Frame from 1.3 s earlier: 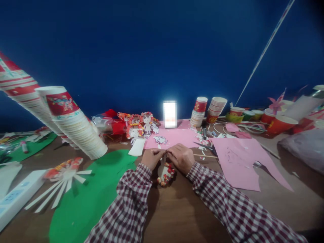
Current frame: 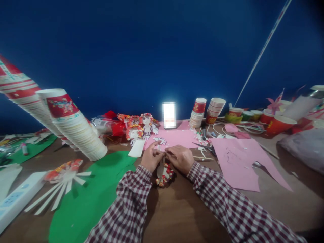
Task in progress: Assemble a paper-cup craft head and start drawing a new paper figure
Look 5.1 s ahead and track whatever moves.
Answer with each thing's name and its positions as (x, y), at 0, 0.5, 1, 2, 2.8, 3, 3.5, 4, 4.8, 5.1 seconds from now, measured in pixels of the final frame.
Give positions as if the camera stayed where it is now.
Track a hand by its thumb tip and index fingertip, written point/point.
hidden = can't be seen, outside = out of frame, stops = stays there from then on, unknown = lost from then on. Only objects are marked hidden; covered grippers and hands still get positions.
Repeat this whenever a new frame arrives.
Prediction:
paper-cup craft head with curled red strips: (165, 174) (166, 173) (165, 173) (167, 171) stops
left hand: (166, 153)/(162, 142) (165, 150)/(162, 144) (165, 151)/(162, 144) (167, 154)/(163, 145) (167, 153)/(164, 146) (165, 152)/(164, 147) (165, 152)/(167, 154) (165, 153)/(166, 158) (167, 155)/(165, 150) (167, 155)/(164, 146)

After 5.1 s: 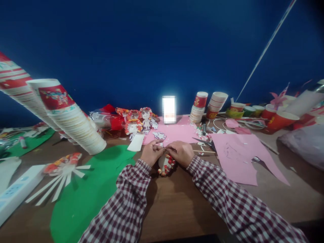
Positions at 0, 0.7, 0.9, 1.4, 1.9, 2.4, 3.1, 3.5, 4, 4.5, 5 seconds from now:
left hand: (167, 149)/(164, 141) (166, 147)/(163, 141) (166, 148)/(163, 141) (167, 149)/(163, 142) (167, 149)/(164, 143) (166, 148)/(166, 148) (166, 148)/(166, 148) (166, 149)/(167, 149) (165, 147)/(168, 148) (166, 148)/(166, 153) (166, 150)/(166, 153)

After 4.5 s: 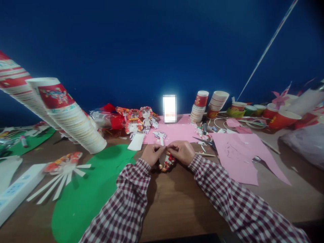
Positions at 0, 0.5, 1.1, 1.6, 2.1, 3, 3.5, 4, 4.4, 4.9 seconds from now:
paper-cup craft head with curled red strips: (167, 161) (167, 163) (167, 163) (166, 162) (165, 163) (165, 162) (165, 161) (160, 164) stops
thin wooden stick: (199, 154) (199, 153) (199, 154) (198, 151) (197, 147) (203, 145) (202, 150) stops
left hand: (166, 147)/(166, 152) (166, 149)/(166, 153) (164, 152)/(166, 152) (160, 152)/(164, 152) (164, 155)/(164, 155) (158, 149)/(160, 143) (160, 148)/(156, 148) (157, 148)/(155, 147) (157, 147)/(152, 145) (154, 147)/(151, 140)
right hand: (169, 149)/(167, 149) (169, 151)/(166, 149) (172, 149)/(166, 150) (170, 151)/(164, 150) (169, 151)/(166, 149) (174, 143)/(174, 144) (171, 145)/(172, 147) stops

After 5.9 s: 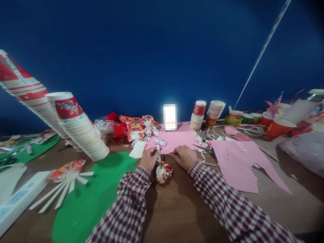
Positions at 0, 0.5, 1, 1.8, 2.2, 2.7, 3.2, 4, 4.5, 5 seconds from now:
paper-cup craft head with curled red strips: (164, 173) (166, 177) (166, 181) stops
thin wooden stick: (203, 162) (202, 160) (201, 160) (198, 157) (198, 152) (198, 153) (198, 153) (198, 156) (199, 161) (199, 162)
left hand: (161, 150)/(161, 148) (162, 152)/(163, 150) (165, 154)/(164, 152) (166, 155)/(166, 153) (166, 153)/(166, 153) (166, 154)/(166, 154) (165, 151)/(163, 159) (167, 153)/(166, 157) stops
right hand: (173, 155)/(175, 154) (172, 153)/(174, 154) (174, 149)/(171, 147) (170, 154)/(166, 153) (170, 154)/(167, 153) (170, 155)/(165, 152) (170, 155)/(165, 153) (169, 155)/(167, 153) (169, 156)/(168, 156) (170, 155)/(170, 156)

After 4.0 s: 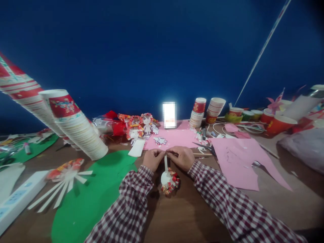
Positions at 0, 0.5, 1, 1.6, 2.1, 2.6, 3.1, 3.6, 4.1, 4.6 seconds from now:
thin wooden stick: (198, 154) (199, 159) (199, 160) (199, 158) (199, 159) (198, 157) (199, 159) stops
left hand: (167, 152)/(166, 155) (167, 153)/(166, 157) (168, 154)/(168, 155) (167, 155)/(166, 155) (165, 155)/(165, 158) (166, 152)/(165, 157) (166, 154)/(165, 154) (168, 155)/(163, 146) (165, 150)/(163, 159) (166, 152)/(165, 157)

